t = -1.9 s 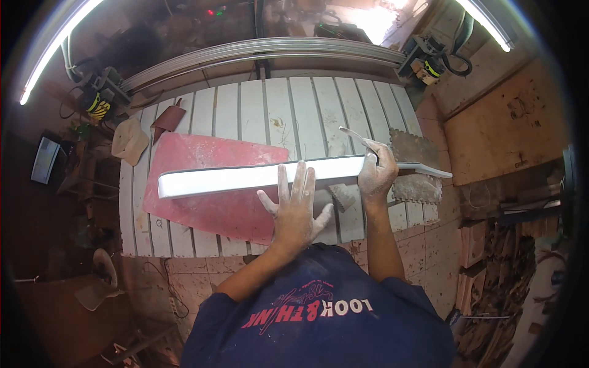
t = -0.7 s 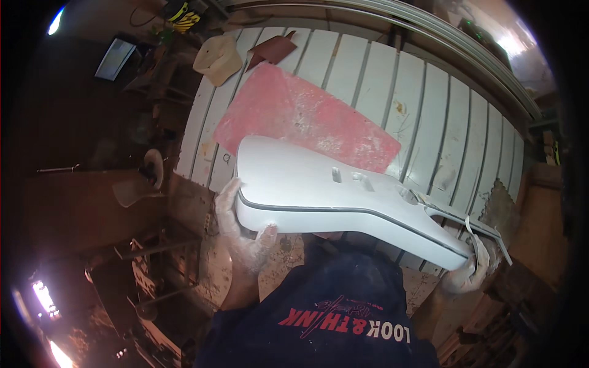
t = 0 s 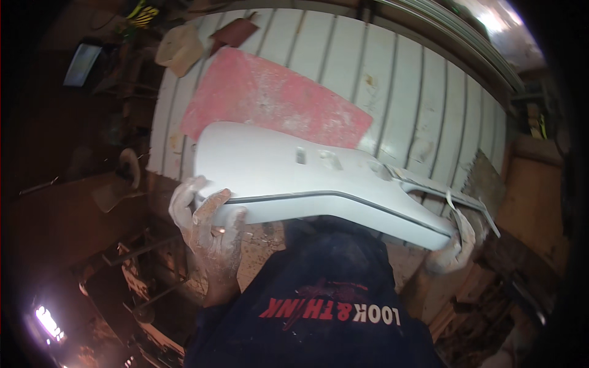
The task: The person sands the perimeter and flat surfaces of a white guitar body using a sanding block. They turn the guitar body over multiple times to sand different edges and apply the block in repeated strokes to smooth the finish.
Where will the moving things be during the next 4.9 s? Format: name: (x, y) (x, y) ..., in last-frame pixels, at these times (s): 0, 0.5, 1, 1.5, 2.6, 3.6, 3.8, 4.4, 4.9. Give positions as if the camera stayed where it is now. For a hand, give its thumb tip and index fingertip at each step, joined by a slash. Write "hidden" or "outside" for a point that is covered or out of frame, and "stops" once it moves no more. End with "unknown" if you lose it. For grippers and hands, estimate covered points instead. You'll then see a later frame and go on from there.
white guitar body with neck: (308, 182) (345, 184) (358, 187) (350, 181) (315, 160) (310, 149) (309, 154) (310, 154) (308, 150)
folded pale sandpaper piece: (452, 202) (469, 193) (454, 204) (451, 205) (432, 189) (401, 171) (467, 212) (471, 209) (407, 168)
left hand: (245, 210)/(220, 190) (267, 200)/(234, 159) (263, 176)/(238, 142) (273, 174)/(247, 139) (279, 161)/(265, 112) (278, 157)/(263, 108) (279, 161)/(265, 111) (281, 159)/(267, 108) (277, 153)/(259, 104)
right hand: (455, 237)/(460, 215) (464, 216)/(470, 206) (438, 238)/(453, 216) (442, 231)/(454, 212) (396, 195)/(410, 173) (411, 189)/(427, 176) (432, 203)/(446, 187) (435, 199)/(450, 186) (420, 200)/(434, 179)

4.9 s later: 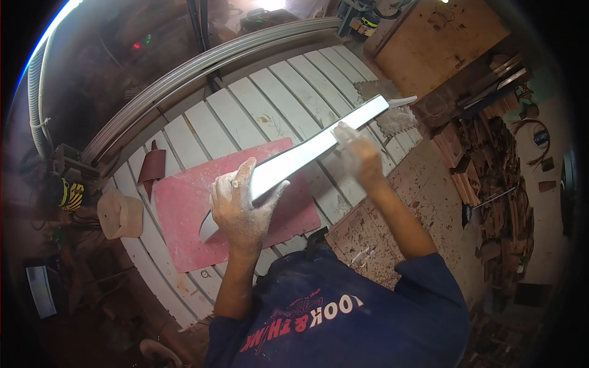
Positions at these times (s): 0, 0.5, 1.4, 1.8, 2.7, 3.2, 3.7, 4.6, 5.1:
white guitar body with neck: (296, 159) (301, 159) (300, 162) (299, 162) (300, 161) (296, 161) (304, 161) (294, 171) (303, 167)
folded pale sandpaper piece: (339, 130) (396, 102) (333, 135) (361, 119) (349, 126) (307, 147) (269, 174) (301, 162) (374, 114)
left hand: (280, 185)/(251, 159) (286, 184)/(256, 159) (280, 187)/(252, 163) (282, 187)/(254, 163) (285, 187)/(255, 164) (282, 182)/(251, 159) (282, 190)/(256, 164) (284, 193)/(257, 170) (285, 194)/(259, 171)
right hand: (361, 134)/(355, 117) (393, 113)/(389, 99) (357, 133)/(349, 121) (363, 133)/(355, 117) (356, 138)/(348, 123) (316, 170)/(299, 148) (301, 197)/(276, 171) (325, 175)/(305, 154) (368, 133)/(357, 115)

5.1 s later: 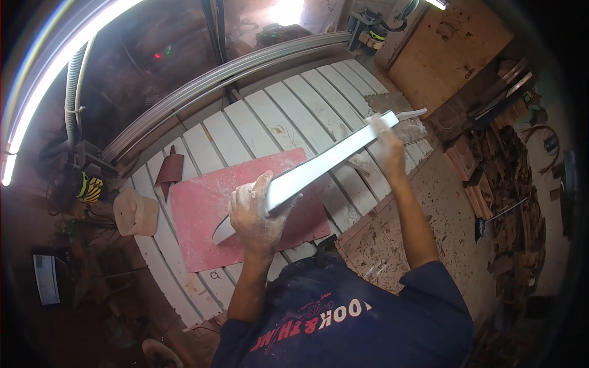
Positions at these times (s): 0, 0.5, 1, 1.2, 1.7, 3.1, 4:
white guitar body with neck: (308, 172) (305, 168) (307, 167) (301, 166) (305, 165) (309, 153) (293, 155)
folded pale sandpaper piece: (376, 123) (350, 140) (386, 116) (341, 144) (384, 119) (264, 165) (340, 128)
left hand: (292, 198)/(267, 174) (290, 193)/(263, 171) (291, 190)/(263, 167) (284, 190)/(258, 165) (287, 188)/(259, 165) (259, 169)/(229, 148) (263, 166)/(232, 145)
right hand: (372, 142)/(361, 125) (364, 150)/(353, 134) (380, 134)/(372, 117) (359, 151)/(350, 137) (372, 135)/(370, 119) (282, 185)/(264, 162) (352, 142)/(338, 124)

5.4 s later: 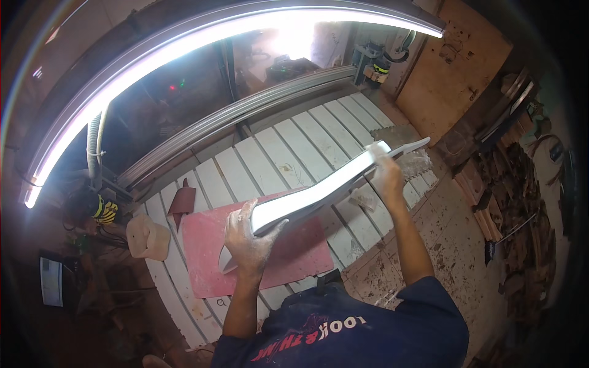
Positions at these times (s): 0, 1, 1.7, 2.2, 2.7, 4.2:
white guitar body with neck: (304, 201) (297, 206) (287, 218) (304, 216) (296, 221) (305, 227)
folded pale sandpaper piece: (376, 151) (402, 155) (397, 144) (401, 143) (400, 144) (399, 154)
left hand: (280, 223)/(252, 201) (266, 234)/(233, 217) (250, 267)/(218, 266) (304, 273)/(251, 248) (252, 275)/(223, 273) (293, 256)/(273, 232)
right hand: (372, 167)/(367, 149) (394, 147)/(387, 148) (391, 141)/(390, 138) (397, 144)/(395, 143) (397, 145)/(395, 142) (396, 154)/(394, 152)

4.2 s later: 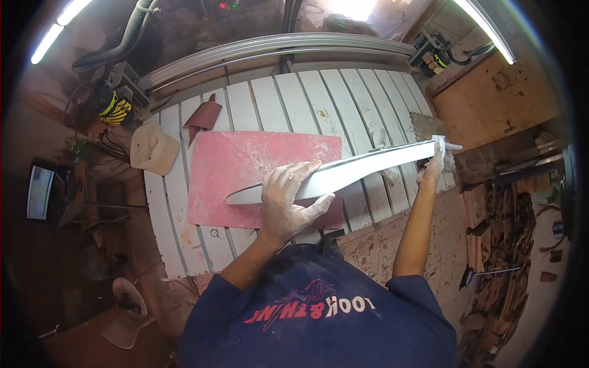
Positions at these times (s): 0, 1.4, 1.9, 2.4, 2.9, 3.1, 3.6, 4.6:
white guitar body with neck: (336, 175) (339, 169) (422, 147) (337, 180) (263, 242) (244, 254) (303, 227) (302, 204)
folded pale sandpaper piece: (439, 144) hidden (543, 109) hidden (177, 59) (88, 194) (159, 193) (266, 223)
left hand: (326, 197)/(315, 165) (312, 205)/(263, 179) (237, 221)/(223, 178) (223, 209)/(216, 187) (145, 231)/(123, 208) (119, 241)/(108, 228) (165, 216)/(128, 198) (197, 219)/(155, 212)
right hand: (437, 142)/(434, 140) (409, 139)/(405, 136) unknown

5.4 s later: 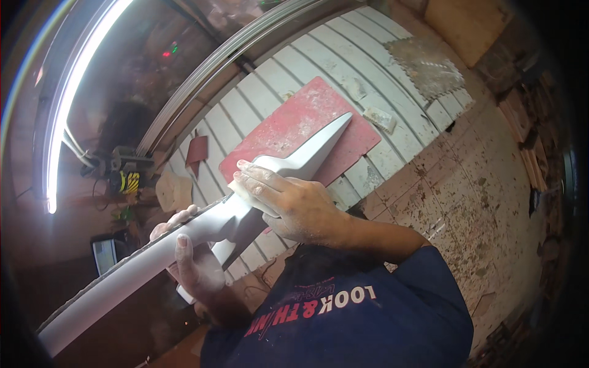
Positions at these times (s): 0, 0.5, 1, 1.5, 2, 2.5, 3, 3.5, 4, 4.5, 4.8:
white guitar body with neck: (274, 166) (229, 240) (190, 308) (178, 331) (166, 324) (162, 319) (171, 324) (167, 321) (164, 313) (168, 315) (166, 318)
folded pale sandpaper piece: (247, 190) (241, 178) (236, 237) (223, 245) (215, 250) (216, 254) (218, 238) (223, 219) (240, 216) (209, 249) (217, 265)
left hand: (176, 240)/(165, 222) (157, 287)/(153, 256) (135, 279)/(120, 263) (139, 314)/(122, 297) (131, 313)/(111, 280) (139, 309)/(116, 284) (136, 305)/(117, 288) (138, 305)/(118, 288) (133, 296)/(114, 276) (131, 294)/(111, 276) (137, 302)/(119, 285)
right hand: (266, 212)/(238, 181) (255, 202)/(232, 181) (253, 256)/(235, 243) (245, 256)/(221, 244) (237, 264)/(209, 248) (239, 269)/(211, 256) (242, 257)/(218, 242) (248, 246)/(226, 224) (258, 234)/(237, 218) (231, 265)/(203, 249) (239, 285)/(207, 267)

